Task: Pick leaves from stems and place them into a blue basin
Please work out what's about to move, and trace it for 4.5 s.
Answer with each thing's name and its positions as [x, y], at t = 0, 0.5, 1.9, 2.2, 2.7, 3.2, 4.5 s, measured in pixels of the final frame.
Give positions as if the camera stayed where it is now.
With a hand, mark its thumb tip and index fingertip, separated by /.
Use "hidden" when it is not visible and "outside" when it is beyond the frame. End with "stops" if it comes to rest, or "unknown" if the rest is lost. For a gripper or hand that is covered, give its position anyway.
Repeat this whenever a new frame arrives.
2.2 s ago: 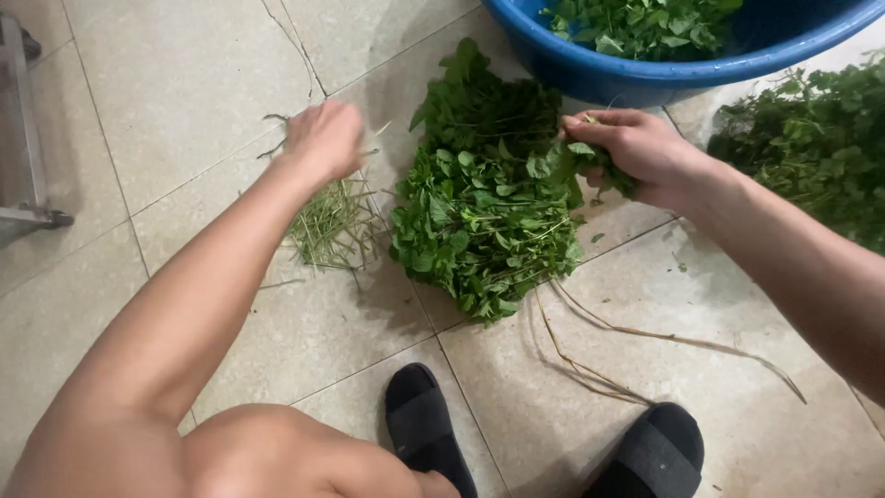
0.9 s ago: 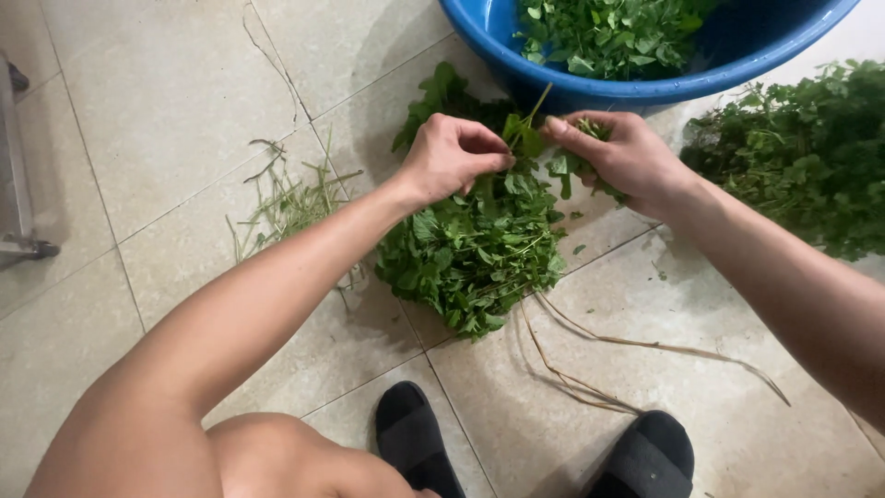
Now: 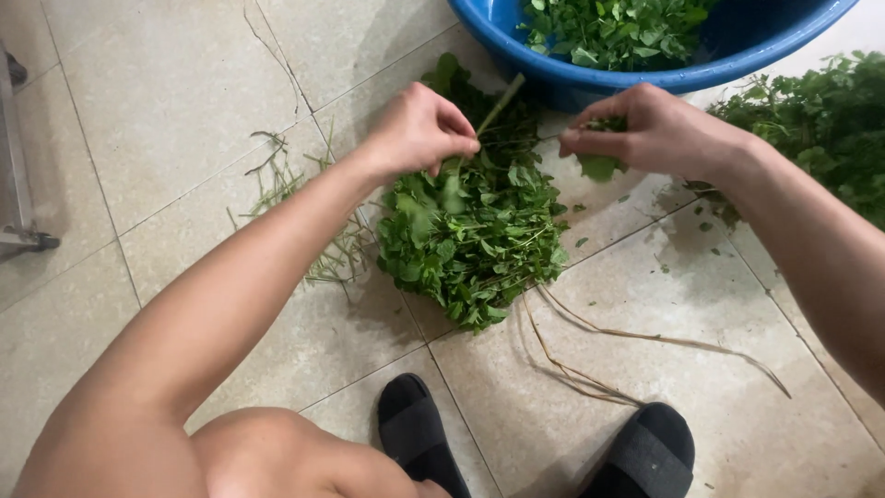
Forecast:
handful of picked green leaves: [600, 155] [555, 152] [548, 123] [558, 156] [567, 162] [574, 168] [583, 175]
leafy green herb stem: [476, 138] [486, 108] [502, 99] hidden hidden hidden hidden
left hand: [478, 152]/[478, 149] [488, 94]/[482, 92] [508, 99]/[507, 99] [414, 108]/[408, 119] [437, 206]/[449, 208] [474, 224]/[474, 213] [478, 174]/[472, 172]
right hand: [571, 142]/[566, 153] [516, 164]/[514, 161] [520, 108]/[520, 126] [540, 121]/[531, 140] [546, 132]/[540, 150] [556, 137]/[550, 153] [553, 137]/[543, 156]

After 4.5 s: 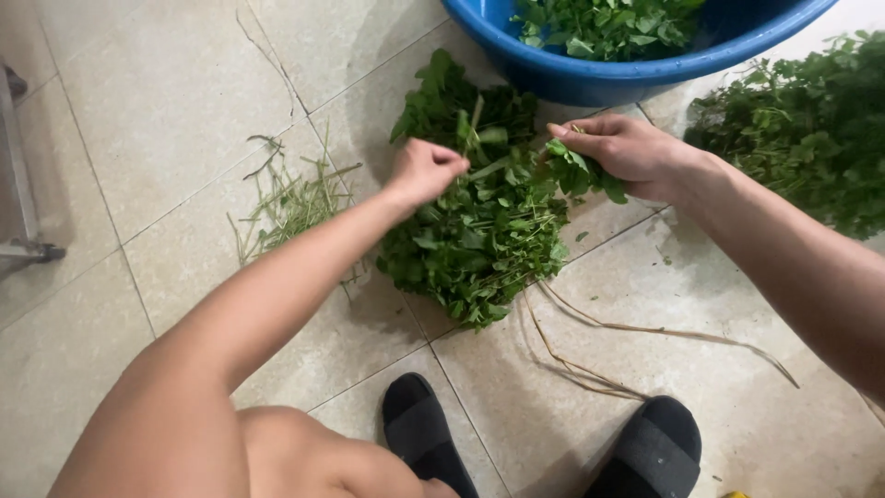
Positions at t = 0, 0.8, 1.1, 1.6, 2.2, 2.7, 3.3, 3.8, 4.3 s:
handful of picked green leaves: [581, 167] [552, 124] [550, 135] [548, 133] [538, 137] [554, 108] hidden hidden hidden
long thick pale herb stem: [467, 155] [512, 139] [511, 152] [498, 157] [502, 153] [498, 156] [486, 150] [486, 118] [482, 96]
left hand: [475, 169]/[470, 167] [508, 141]/[514, 132] [480, 62]/[486, 58] [489, 85]/[480, 78] [491, 85]/[485, 81] [481, 84]/[477, 77] [467, 64]/[459, 63] [482, 76]/[480, 77] [496, 76]/[493, 68]
right hand: [548, 129]/[539, 149] [515, 104]/[514, 100] [516, 127]/[505, 126] [526, 112]/[516, 116] [498, 130]/[491, 131] [549, 75]/[532, 88] [549, 57]/[541, 81] [489, 123]/[498, 146] [505, 120]/[502, 136]

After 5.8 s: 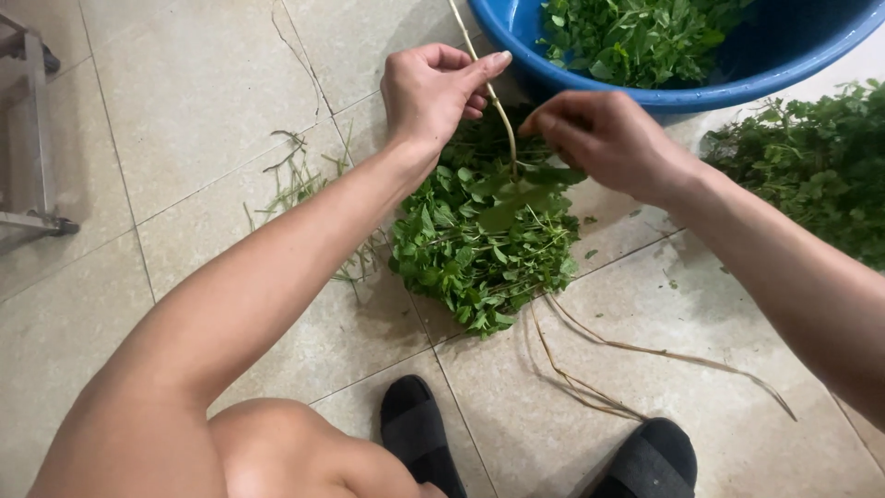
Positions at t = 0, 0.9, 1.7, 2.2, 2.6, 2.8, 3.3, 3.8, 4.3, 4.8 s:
small bunch of green leaves and sprigs: hidden hidden [573, 132] [610, 90] [572, 140] [572, 138] [616, 81] [571, 122] [590, 142] [612, 160]
long thick pale herb stem: [495, 100] [519, 80] [519, 73] [489, 65] [496, 74] [496, 75] [487, 61] [503, 56] hidden hidden
left hand: [506, 56]/[484, 74] [535, 95]/[530, 82] [534, 84]/[528, 79] [504, 75]/[493, 75] [517, 79]/[502, 85] [515, 77]/[501, 82] [503, 67]/[492, 69] [535, 72]/[525, 68] [354, 151]/[350, 162] [521, 186]/[515, 207]
right hand: [540, 127]/[525, 139] [549, 112]/[536, 134] [551, 115]/[541, 130] [601, 51]/[591, 77] [534, 134]/[524, 129] [534, 137]/[527, 134] [615, 38]/[604, 62] [551, 95]/[551, 115] [590, 101]/[581, 113] [584, 111]/[584, 132]

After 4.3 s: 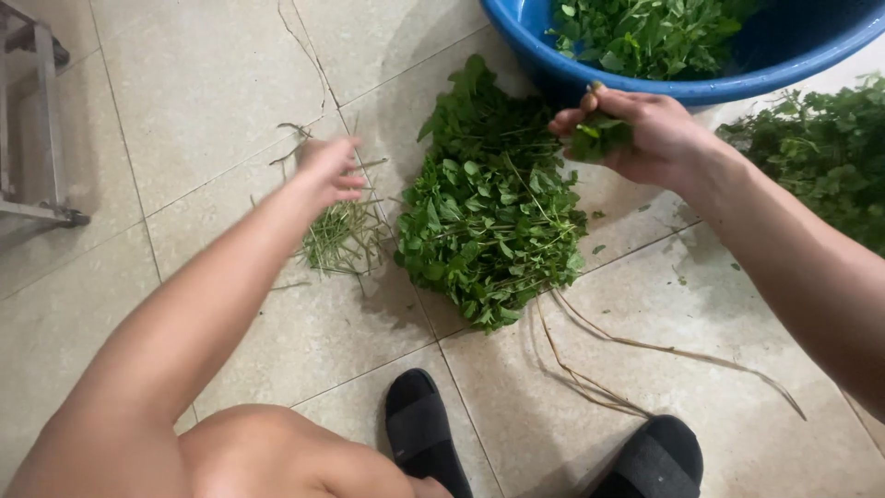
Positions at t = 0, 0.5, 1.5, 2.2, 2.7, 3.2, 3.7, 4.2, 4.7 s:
small bunch of green leaves and sprigs: [599, 134] [621, 153] [595, 144] [581, 117] [552, 117] [552, 149] [580, 158] [604, 161] [617, 143]
short thin herb stem: hidden hidden [524, 89] [529, 85] [496, 93] [410, 75] hidden hidden hidden
left hand: [359, 143]/[356, 154] [528, 180]/[522, 200] [513, 66]/[510, 70] [539, 86]/[534, 82] [497, 87]/[494, 84] [414, 69]/[416, 71] [440, 198]/[436, 199] [499, 234]/[508, 248] [500, 176]/[495, 167]
right hand: [600, 92]/[590, 104] [594, 102]/[594, 124] [561, 133]/[551, 147] [545, 108]/[546, 119] [518, 109]/[513, 131] [530, 118]/[522, 140] [562, 125]/[554, 143] [574, 127]/[568, 143] [576, 118]/[576, 134]

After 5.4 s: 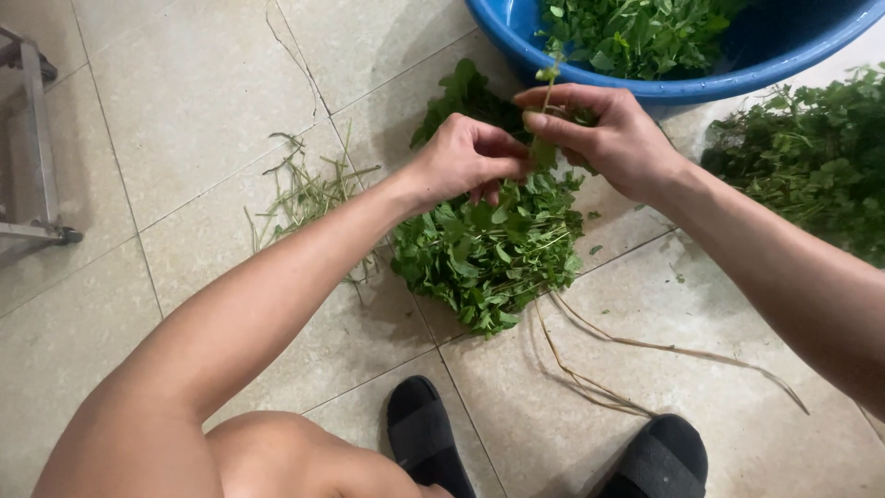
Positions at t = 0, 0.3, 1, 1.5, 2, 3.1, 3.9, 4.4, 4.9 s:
small bunch of green leaves and sprigs: [581, 122] [584, 120] [569, 140] [572, 117] [563, 133] [576, 111] [574, 133] [580, 149] [588, 156]
long slender herb stem: [542, 130] [544, 123] [480, 97] [487, 86] [478, 60] [505, 93] [417, 132] hidden hidden
left hand: [530, 169]/[535, 164] [530, 160]/[537, 161] [483, 73]/[486, 75] [484, 58]/[487, 57] [467, 37]/[471, 33] [514, 73]/[509, 75] [416, 95]/[419, 94] [460, 198]/[465, 199] [492, 211]/[485, 211]
right hand: [529, 124]/[514, 108] [539, 111]/[524, 109] [530, 155]/[522, 162] [530, 121]/[518, 133] [549, 112]/[537, 123] [542, 95]/[527, 105] [558, 110]/[552, 131] [552, 126]/[551, 147] [558, 139]/[553, 159]

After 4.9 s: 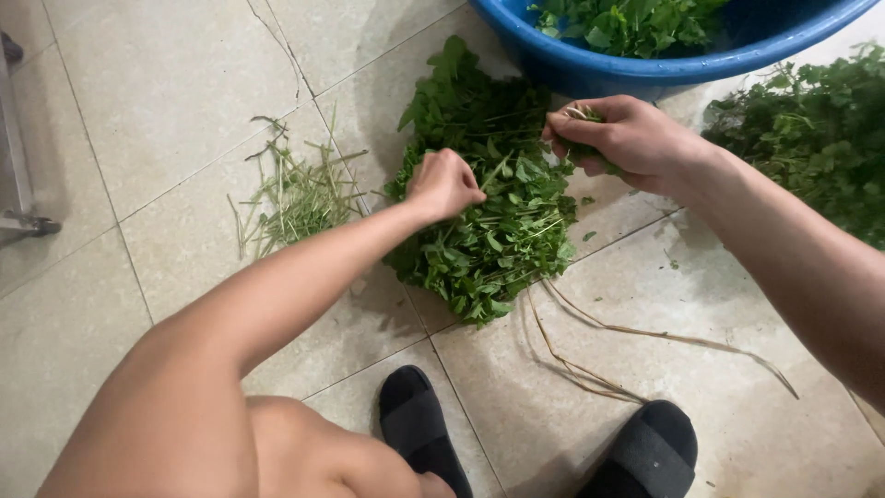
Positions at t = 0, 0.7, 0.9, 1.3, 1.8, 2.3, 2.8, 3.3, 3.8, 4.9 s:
small bunch of green leaves and sprigs: [584, 138] [552, 118] [564, 127] [579, 123] [542, 133] [537, 145] [558, 135] [549, 89] [559, 116] [582, 119]
small leafy herb sprig: hidden [524, 124] [523, 127] [541, 109] [510, 134] hidden hidden hidden hidden hidden
herb stem with leafy tip: hidden [510, 142] [491, 136] [439, 136] [446, 128] [296, 173] [404, 113] [497, 139] [480, 118] [528, 81]
left hand: [484, 196]/[478, 196] [511, 156]/[507, 141] [495, 143]/[490, 135] [456, 101]/[458, 103] [505, 113]/[499, 124] [303, 149]/[290, 155] [412, 105]/[415, 122] [513, 150]/[502, 175] [495, 113]/[492, 119] [510, 143]/[499, 133]
right hand: [552, 120]/[547, 142] [497, 131]/[518, 139] [518, 132]/[529, 134] [546, 105]/[538, 124] [515, 135]/[524, 156] [513, 114]/[514, 134] [523, 109]/[510, 121] [494, 87]/[495, 95] [526, 116]/[511, 120] [532, 59]/[509, 95]

